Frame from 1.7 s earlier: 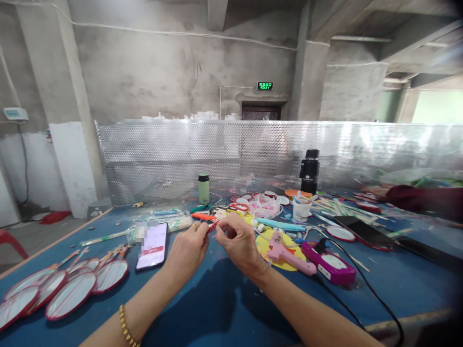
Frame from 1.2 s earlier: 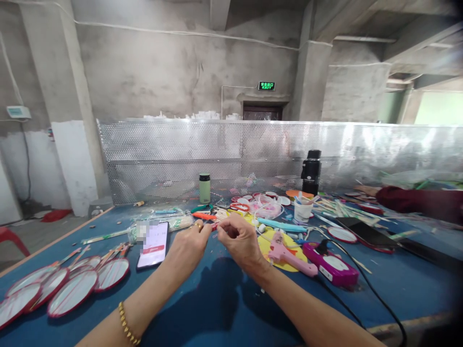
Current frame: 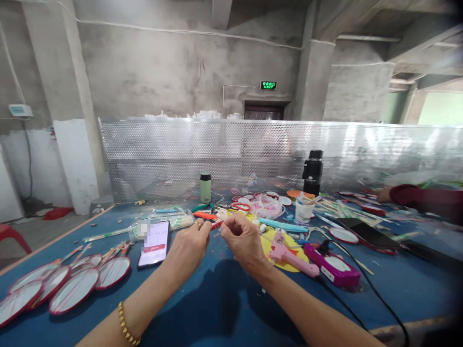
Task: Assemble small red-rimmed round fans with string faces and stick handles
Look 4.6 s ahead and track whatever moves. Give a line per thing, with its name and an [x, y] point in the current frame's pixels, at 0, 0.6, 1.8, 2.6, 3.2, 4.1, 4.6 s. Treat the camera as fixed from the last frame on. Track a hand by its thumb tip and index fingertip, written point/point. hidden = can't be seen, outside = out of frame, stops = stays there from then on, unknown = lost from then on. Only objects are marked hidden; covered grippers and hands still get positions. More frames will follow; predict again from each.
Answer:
small red-rimmed round fan: [216, 226] [214, 227] [208, 228] [211, 225] [213, 223] [213, 237] [215, 245]
left hand: [206, 230]/[208, 234] [206, 232]/[208, 235] [209, 226]/[206, 230] [217, 229]/[213, 225] [218, 235]/[215, 235] [211, 227]/[207, 237] [207, 237]/[211, 243]
right hand: [224, 227]/[224, 231] [221, 229]/[222, 235] [216, 227]/[219, 240] [216, 228]/[217, 239] [218, 226]/[218, 237] [224, 239]/[220, 242] [224, 238]/[220, 240]

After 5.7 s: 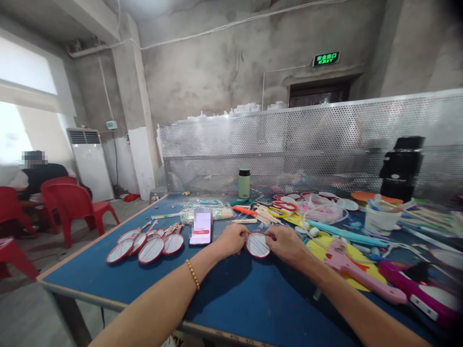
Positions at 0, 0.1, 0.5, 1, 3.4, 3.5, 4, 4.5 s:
left hand: [245, 237]/[250, 245] [245, 234]/[250, 241] [235, 225]/[236, 230] [186, 227]/[189, 227] unknown
right hand: [268, 237]/[263, 241] [269, 238]/[264, 242] [270, 239]/[265, 243] [269, 236]/[265, 242] [269, 234]/[266, 241] [269, 234]/[266, 241] [266, 236]/[260, 238] [286, 213]/[288, 227]

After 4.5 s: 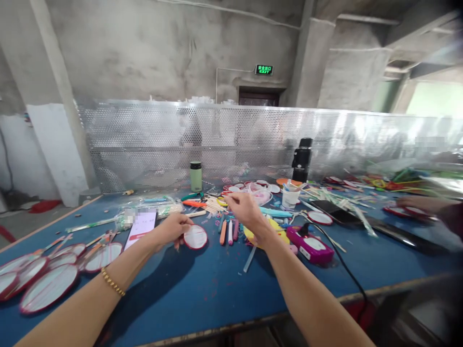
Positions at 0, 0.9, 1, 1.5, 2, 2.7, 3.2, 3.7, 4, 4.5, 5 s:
small red-rimmed round fan: [195, 236] [196, 243] [196, 244] [201, 246] [204, 248] stops
left hand: [191, 229]/[195, 229] [184, 241]/[188, 241] [185, 241]/[185, 245] [187, 242]/[184, 248] [190, 244]/[188, 250] [194, 220]/[193, 226] [208, 205]/[209, 208] [214, 204]/[215, 206] [217, 207]/[216, 209] stops
right hand: [227, 198]/[228, 211] [243, 193]/[243, 204] [243, 193]/[243, 204] [242, 194]/[242, 205] [241, 195]/[241, 206] [268, 173]/[260, 178] [270, 173]/[261, 178] [268, 174]/[258, 180] [265, 175]/[256, 181] [259, 178]/[250, 185] [248, 184]/[242, 192]

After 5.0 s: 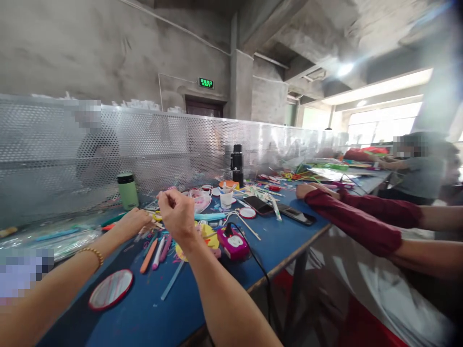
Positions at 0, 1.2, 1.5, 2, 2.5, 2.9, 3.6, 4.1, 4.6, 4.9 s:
thin wooden handle stick: hidden [125, 242] [122, 239] [115, 235] [113, 245] [121, 239] [122, 239] [114, 241] stops
left hand: [150, 220]/[150, 223] [125, 249]/[127, 246] [120, 246]/[125, 242] [115, 239]/[119, 237] [121, 238]/[119, 242] [126, 242]/[122, 246] [125, 243]/[123, 246] [115, 237]/[117, 238] [118, 239]/[118, 242] [118, 238]/[118, 244]
right hand: [161, 194]/[158, 204] [159, 221]/[162, 226] [149, 232]/[152, 234] [144, 233]/[147, 235] [144, 233]/[148, 237] [147, 238]/[151, 241] [145, 238]/[150, 244] [145, 237]/[150, 239] [142, 242]/[147, 243] [143, 242]/[143, 243]

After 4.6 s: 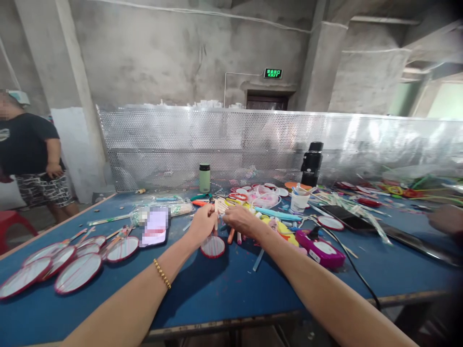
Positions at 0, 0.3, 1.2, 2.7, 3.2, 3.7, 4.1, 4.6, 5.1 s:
thin wooden handle stick: [216, 215] [217, 214] [218, 217] [226, 225] [228, 223] stops
teal-handled cutting tool: hidden hidden [248, 185] [260, 198] [256, 201] stops
left hand: [217, 215]/[218, 218] [217, 215]/[218, 219] [220, 215]/[220, 214] [232, 221]/[228, 229] [236, 220]/[231, 229] stops
right hand: [226, 222]/[229, 224] [228, 223]/[227, 224] [244, 186]/[247, 185] [249, 195]/[249, 201] [245, 198]/[245, 201] stops

